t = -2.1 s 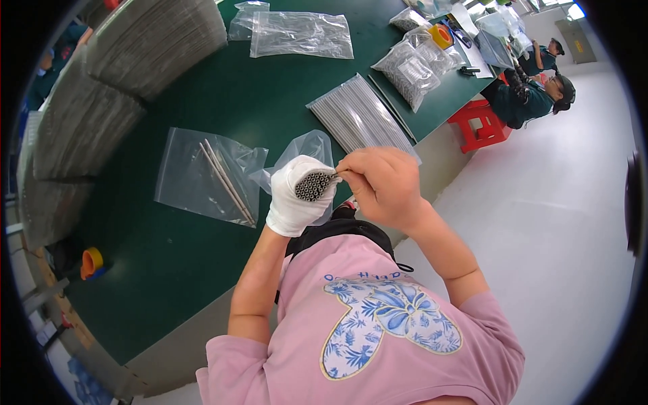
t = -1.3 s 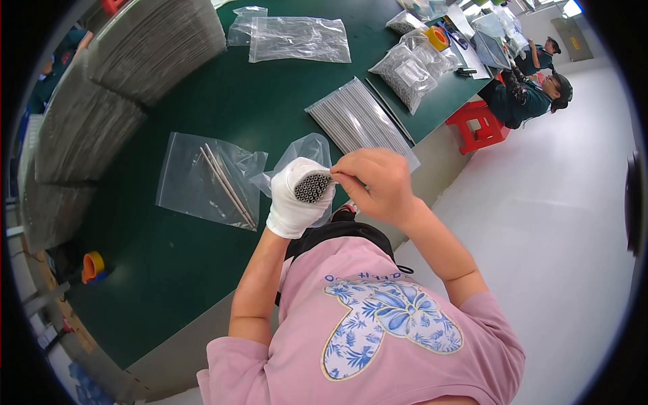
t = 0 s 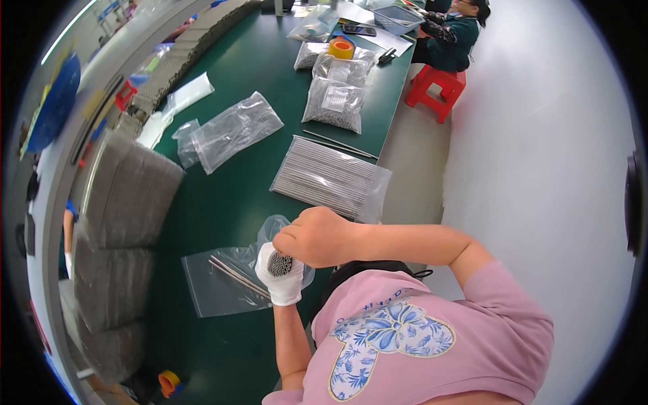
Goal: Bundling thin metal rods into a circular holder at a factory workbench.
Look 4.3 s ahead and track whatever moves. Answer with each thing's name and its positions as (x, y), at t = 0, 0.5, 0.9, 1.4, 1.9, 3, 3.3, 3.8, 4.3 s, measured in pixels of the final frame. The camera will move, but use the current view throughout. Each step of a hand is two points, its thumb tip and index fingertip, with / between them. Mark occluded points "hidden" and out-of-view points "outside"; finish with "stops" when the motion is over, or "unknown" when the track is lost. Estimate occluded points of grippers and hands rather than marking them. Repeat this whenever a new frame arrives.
bundle of thin metal rods: (280, 263) (272, 265) (268, 270) (263, 272) (284, 254) (304, 248) (300, 242) (307, 242) (292, 252)
thin metal rod: (280, 253) (303, 99) (357, 128) (330, 150) hidden hidden hidden hidden hidden
left hand: (299, 247)/(287, 245) (287, 248)/(281, 245) (287, 253)/(279, 250) (279, 256)/(272, 256) (300, 239)/(290, 237) (315, 239)/(305, 236) (314, 231)/(305, 231) (319, 233)/(311, 232) (304, 239)/(296, 237)
right hand: (284, 253)/(288, 244) (352, 22)/(354, 31) (395, 122)/(394, 131) (384, 166)/(377, 169) (314, 218)/(309, 216) (310, 234)/(307, 233) (311, 226)/(311, 228) (315, 228)/(316, 229) (297, 232)/(297, 232)

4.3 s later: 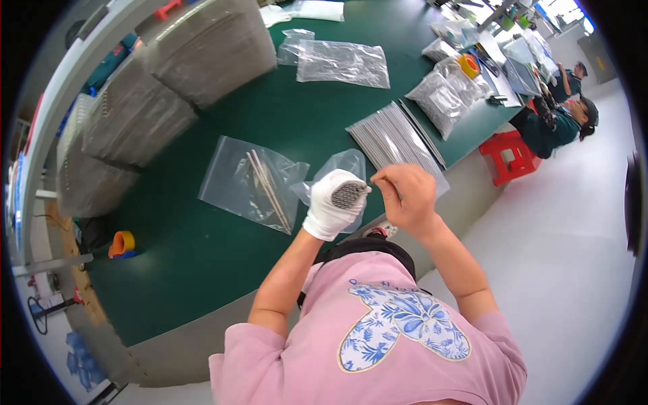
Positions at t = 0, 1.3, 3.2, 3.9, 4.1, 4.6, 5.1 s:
bundle of thin metal rods: (346, 195) (347, 202) (352, 203) (340, 203) (339, 200) (324, 206) (329, 201)
left hand: (364, 192)/(361, 184) (366, 200)/(363, 191) (369, 200)/(369, 186) (360, 201)/(359, 190) (360, 198)/(357, 188) (346, 204)/(339, 194) (351, 200)/(347, 190)
right hand: (376, 179)/(379, 178) (377, 191)/(380, 188) (377, 191)/(379, 187) (369, 192)/(372, 190) (370, 188)/(371, 185) (356, 203)/(355, 197) (357, 198)/(358, 194)

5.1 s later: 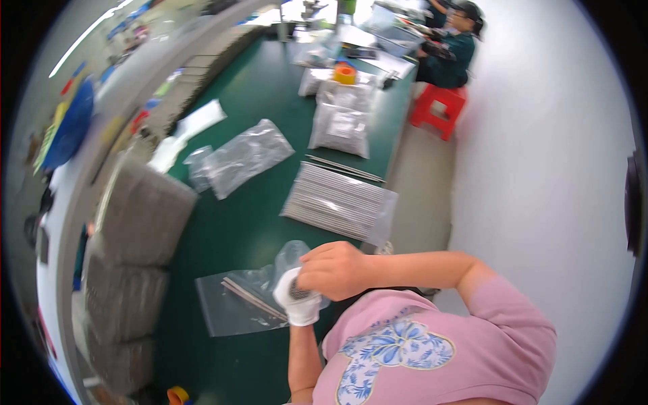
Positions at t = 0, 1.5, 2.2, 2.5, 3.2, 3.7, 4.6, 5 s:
bundle of thin metal rods: (299, 290) (298, 286) (314, 282) (309, 278) (310, 274) (312, 274) (307, 280) (305, 281)
left hand: (315, 277)/(307, 272) (312, 274)/(308, 272) (327, 272)/(322, 268) (324, 268)/(318, 265) (322, 266)/(316, 261) (325, 266)/(319, 263) (321, 270)/(315, 266) (320, 270)/(311, 266)
right hand: (309, 283)/(306, 281) (331, 259)/(324, 255) (326, 263)/(325, 262) (325, 263)/(325, 261) (320, 263)/(320, 262) (325, 250)/(324, 249) (320, 265)/(316, 265) (317, 266)/(315, 266)

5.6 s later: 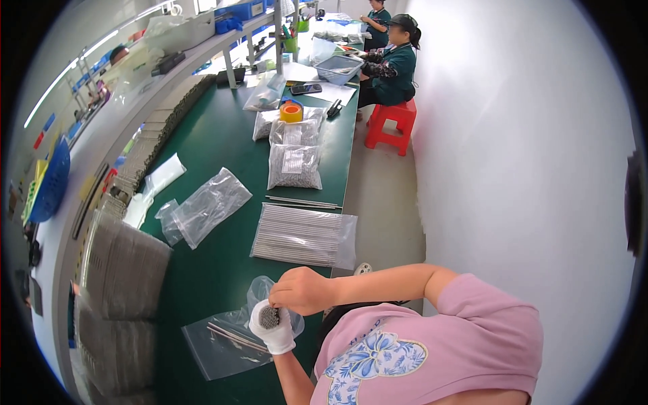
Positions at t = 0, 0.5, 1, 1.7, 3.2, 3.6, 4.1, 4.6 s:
thin metal rod: hidden hidden hidden (270, 281) (302, 260) (278, 300) hidden hidden
right hand: (277, 307)/(275, 304) (268, 308)/(263, 306) (279, 304)/(278, 298) (276, 274)/(272, 267) (304, 249)/(298, 248) (281, 290)/(276, 291) (283, 290)/(279, 290) (283, 300)/(279, 300)

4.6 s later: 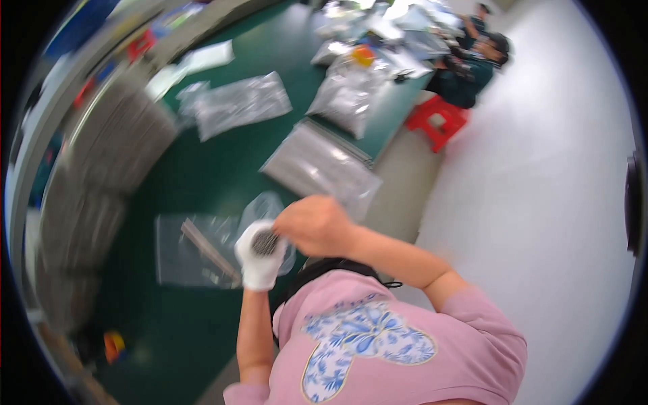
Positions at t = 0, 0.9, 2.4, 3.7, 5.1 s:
bundle of thin metal rods: (264, 242) (248, 240) (267, 239) (272, 235) (271, 235)
left hand: (283, 234)/(276, 228) (267, 231)/(256, 223) (287, 229)/(278, 224) (289, 229)/(282, 223) (289, 227)/(282, 220)
right hand: (284, 230)/(281, 227) (263, 228)/(267, 226) (283, 223)/(281, 220) stops

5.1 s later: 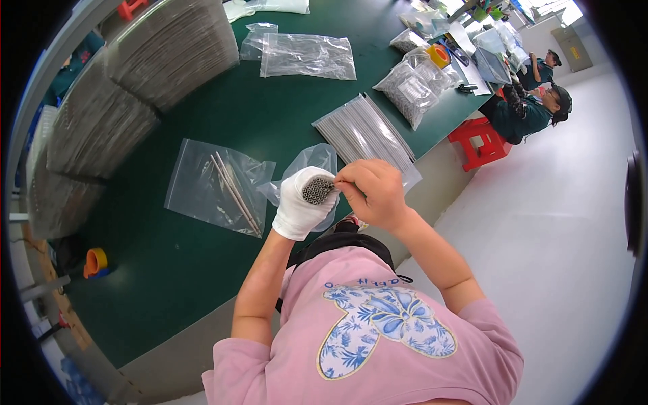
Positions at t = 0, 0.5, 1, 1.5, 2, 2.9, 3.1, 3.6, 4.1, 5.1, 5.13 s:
bundle of thin metal rods: (317, 190) (316, 191) (317, 191) (319, 191) (318, 194) (310, 194) (301, 193) (285, 193) (300, 191) (315, 192) (314, 192)
thin metal rod: hidden hidden hidden hidden (344, 183) (460, 153) (450, 145) (391, 139) hidden hidden hidden
left hand: (338, 189)/(333, 180) (338, 190)/(333, 180) (337, 191)/(332, 182) (340, 191)/(334, 181) (340, 193)/(335, 185) (330, 193)/(327, 185) (321, 193)/(317, 186) (308, 190)/(305, 182) (321, 188)/(320, 180) (333, 192)/(331, 180) (333, 192)/(331, 180)
right hand: (341, 184)/(342, 180) (344, 178)/(344, 177) (343, 182)/(344, 180) (341, 185)/(342, 181) (358, 175)/(360, 172) (522, 139)/(520, 141) (494, 155)/(488, 158) (416, 167)/(412, 170) (411, 158)/(402, 157) (340, 182)/(342, 180) (338, 184)/(340, 182)

